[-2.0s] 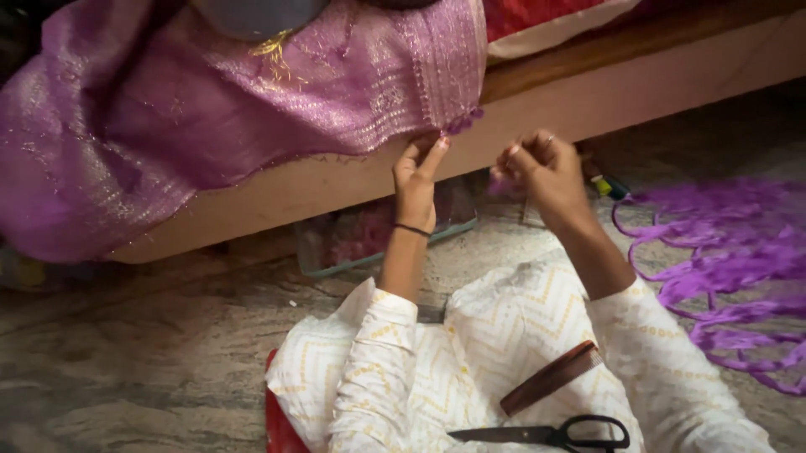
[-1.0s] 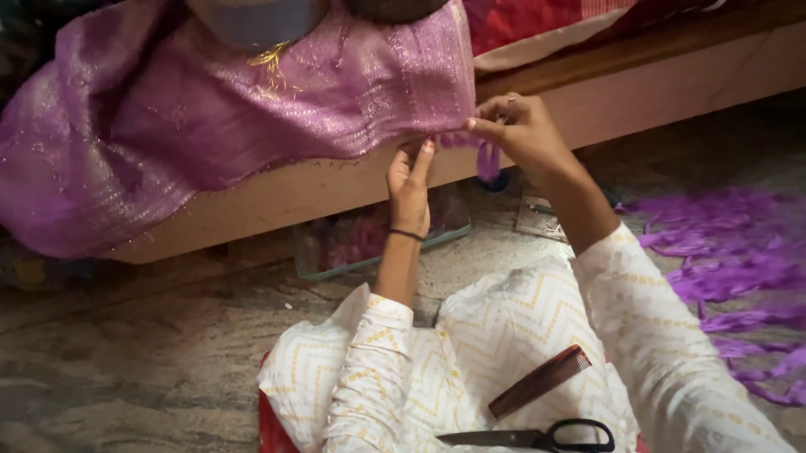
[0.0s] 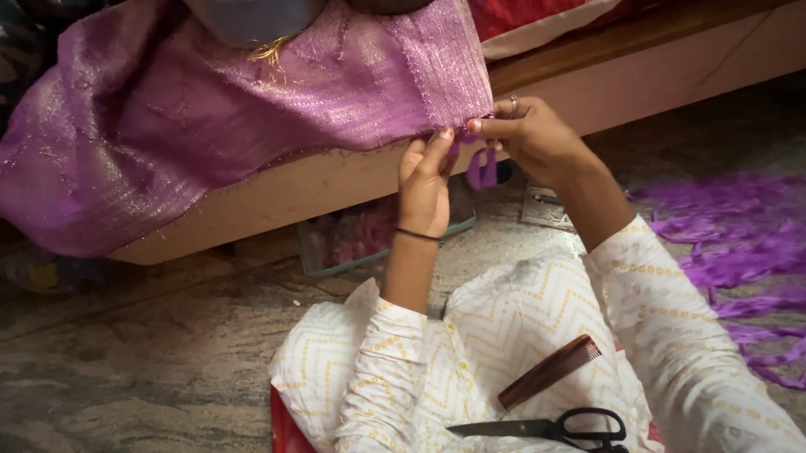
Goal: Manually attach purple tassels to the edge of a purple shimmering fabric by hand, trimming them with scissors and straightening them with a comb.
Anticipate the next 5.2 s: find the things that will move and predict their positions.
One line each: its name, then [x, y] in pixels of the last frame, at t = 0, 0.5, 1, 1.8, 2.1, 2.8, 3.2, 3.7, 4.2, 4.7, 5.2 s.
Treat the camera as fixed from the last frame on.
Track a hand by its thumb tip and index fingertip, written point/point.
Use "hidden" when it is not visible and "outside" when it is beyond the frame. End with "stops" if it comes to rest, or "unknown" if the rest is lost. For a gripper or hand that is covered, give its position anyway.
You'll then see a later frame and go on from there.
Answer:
purple shimmering fabric: [239, 111] [238, 119] [235, 117] [238, 119] [236, 121] [232, 121] [232, 118] [233, 117] [232, 118] [226, 120] [223, 119]
purple thread tassel: [482, 167] [494, 164] [490, 163] [504, 150] [506, 149] [503, 153] [506, 148] [502, 144] [495, 151] [492, 148] [487, 151]
left hand: [445, 136]/[449, 128] [450, 133]/[451, 128] [410, 138]/[430, 127] [445, 143]/[449, 140] [439, 140]/[455, 136] [420, 146]/[428, 143] [433, 147]/[435, 139] [435, 146]/[439, 143] [431, 150]/[432, 147] [425, 142]/[434, 142] [428, 141]/[430, 140]
right hand: [477, 124]/[470, 122] [474, 129]/[470, 126] [476, 134]/[470, 129] [499, 109]/[491, 111] [502, 108]/[497, 113] [502, 110]/[497, 113] [503, 107]/[498, 109] [498, 108]/[495, 111] [490, 111]/[487, 114] [481, 109]/[480, 114] [485, 108]/[481, 111]

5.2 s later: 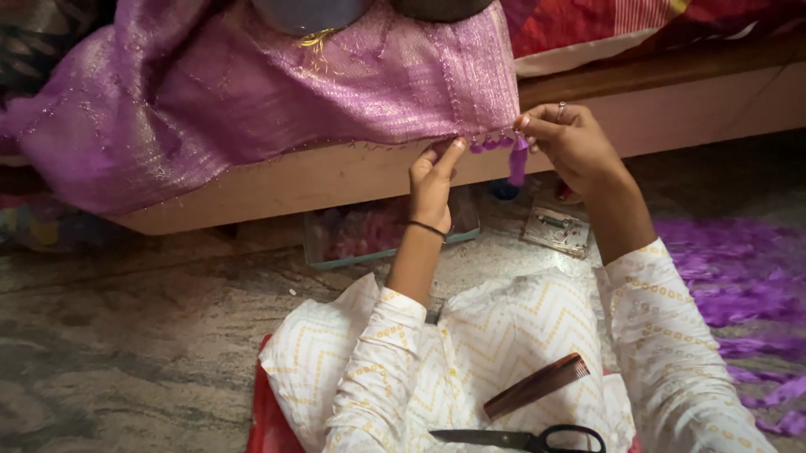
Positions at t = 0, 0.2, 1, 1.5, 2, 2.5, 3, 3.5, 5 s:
purple thread tassel: [518, 162] [523, 163] hidden hidden [464, 191] [460, 161] [481, 158] [467, 176] hidden
left hand: [460, 145]/[462, 144] [457, 149]/[457, 145] [456, 163]/[454, 160] [455, 163]/[455, 161] [454, 167]/[453, 165] [465, 168]/[458, 144] [479, 162]/[484, 147] [458, 152]/[470, 141] [450, 152]/[464, 142]
right hand: [522, 120]/[518, 122] [521, 124]/[517, 124] [472, 157]/[468, 151] [469, 156]/[465, 149] [462, 164]/[458, 162] [479, 147]/[472, 145] [497, 139]/[495, 135] [474, 136]/[458, 131] [470, 132]/[458, 125]

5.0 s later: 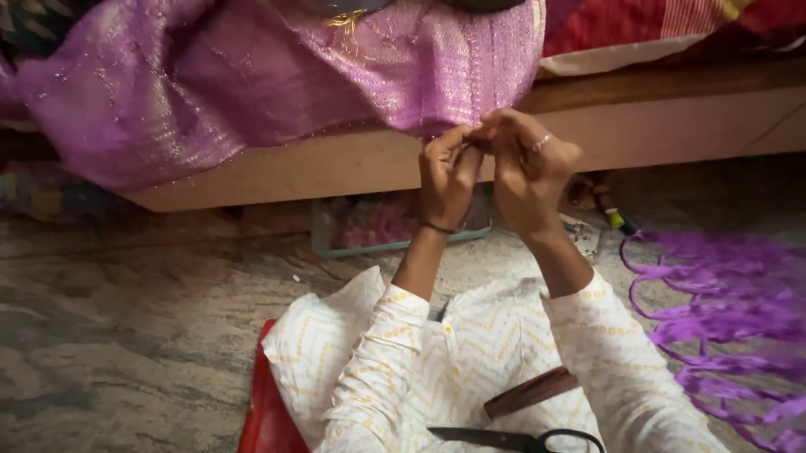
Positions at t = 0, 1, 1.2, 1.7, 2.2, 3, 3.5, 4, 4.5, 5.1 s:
purple shimmering fabric: [290, 76] [291, 71] [293, 69] [291, 72] [292, 73] [282, 74] [287, 79] [296, 74] [306, 77] [309, 77]
purple thread tassel: hidden [477, 175] [480, 162] [487, 162] [485, 149] hidden hidden [464, 150] [481, 170] [488, 153]
left hand: [475, 148]/[491, 139] [478, 130]/[490, 133] [480, 122]/[489, 117] [484, 120]/[490, 110] [483, 123]/[495, 109] [476, 141]/[489, 125] [476, 142]/[488, 124] [481, 143]/[485, 137] [479, 146]/[496, 146] [485, 150]/[500, 143]
right hand: [502, 128]/[491, 120] [500, 103]/[492, 94] [481, 112]/[476, 106] [491, 101]/[475, 93] [494, 104]/[484, 95] [493, 113]/[487, 103] [490, 109]/[486, 103] [498, 113]/[496, 109] [503, 101]/[505, 101] [509, 79]/[508, 80]

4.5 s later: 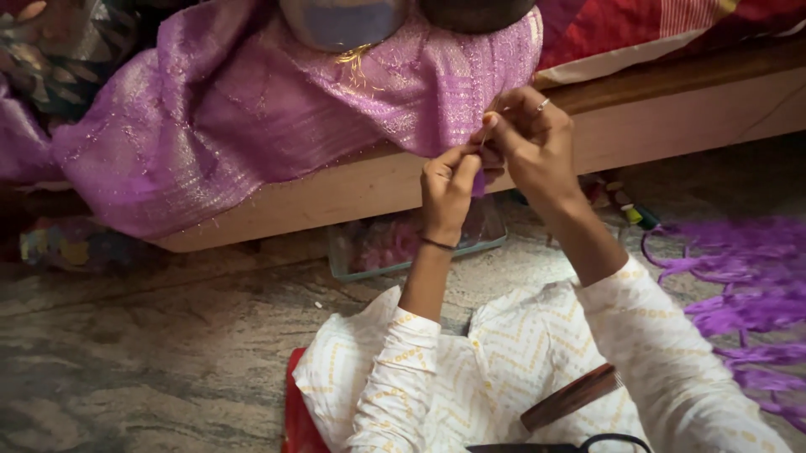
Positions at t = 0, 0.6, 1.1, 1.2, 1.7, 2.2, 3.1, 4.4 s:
purple shimmering fabric: [300, 108] [303, 108] [309, 108] [308, 110] [295, 110] [300, 107] [289, 110] [345, 115]
purple thread tassel: [479, 180] [484, 162] [502, 164] [502, 169] [474, 173] [478, 180] [488, 170] [509, 191]
left hand: [475, 156]/[492, 154] [482, 158]/[495, 151] [496, 162]/[484, 160] [494, 162]/[482, 160] [471, 166]/[458, 168] [467, 192]/[458, 190] [474, 157]/[483, 162] [501, 188]/[507, 179]
right hand: [492, 111]/[494, 111] [496, 89]/[495, 90] [535, 183]/[531, 173] [530, 194]/[520, 190] [494, 231]/[487, 224] [478, 163]/[470, 170] [518, 197]/[496, 204] [507, 167]/[501, 175]

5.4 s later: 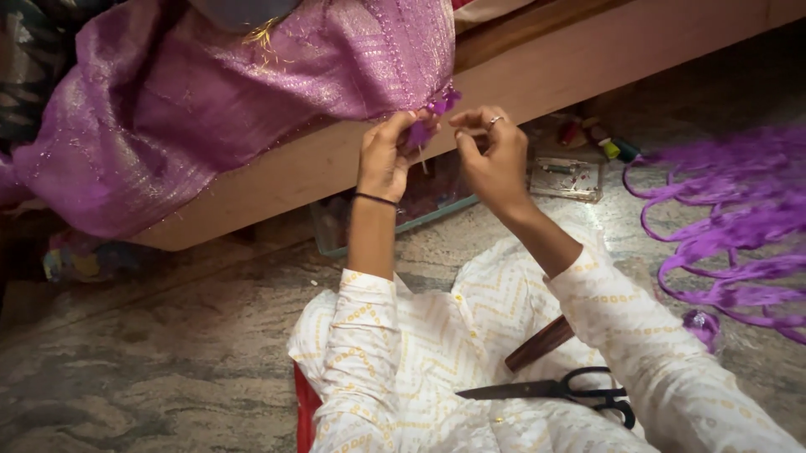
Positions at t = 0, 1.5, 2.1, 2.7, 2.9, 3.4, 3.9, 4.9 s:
brown comb: [540, 344] [514, 301] [516, 97] [496, 167] [489, 143] [492, 141] [494, 151] [494, 154]
right hand: [456, 133]/[452, 124] [526, 296]/[513, 298] [470, 132]/[446, 122] [476, 157]/[472, 147] [470, 129]/[461, 126] [465, 134]/[456, 137] [466, 146]/[455, 145] [471, 144]/[462, 143]

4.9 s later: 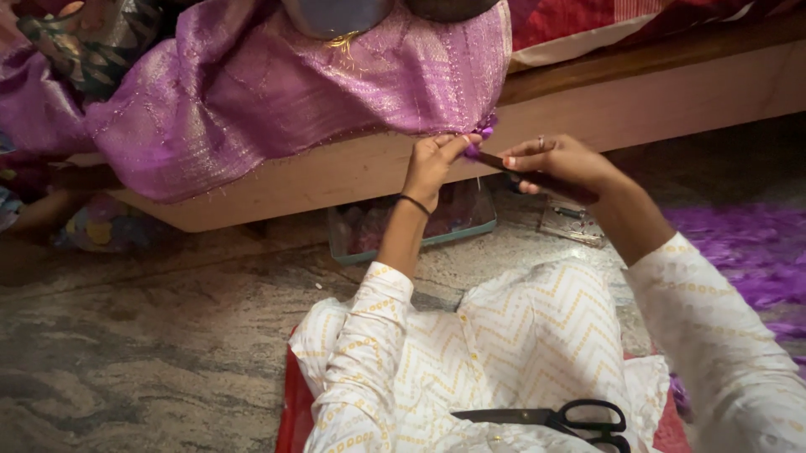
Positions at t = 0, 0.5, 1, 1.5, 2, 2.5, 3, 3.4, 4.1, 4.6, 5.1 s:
purple shimmering fabric: [296, 98] [292, 93] [292, 91] [291, 92] [295, 87] [291, 82] [303, 84] [303, 84] [309, 81] stops
brown comb: [535, 177] [539, 151] [542, 137] [528, 185] [543, 157] [531, 172] [529, 345] stops
left hand: [467, 138]/[477, 138] [462, 136]/[475, 135] [460, 132]/[473, 133] [460, 131]/[473, 131] [460, 134]/[471, 131] [460, 133]/[473, 138] [467, 160]/[471, 156] [460, 160]/[464, 156] [471, 134]/[485, 133] stops
right hand: [510, 167]/[500, 166] [522, 159]/[517, 149] [519, 152]/[497, 140] [521, 169]/[523, 160] [511, 151]/[504, 152] [515, 179]/[508, 179] [506, 205]/[503, 198] [473, 154]/[463, 161] [511, 148]/[510, 143] [491, 139]/[493, 129] [486, 146]/[490, 135]

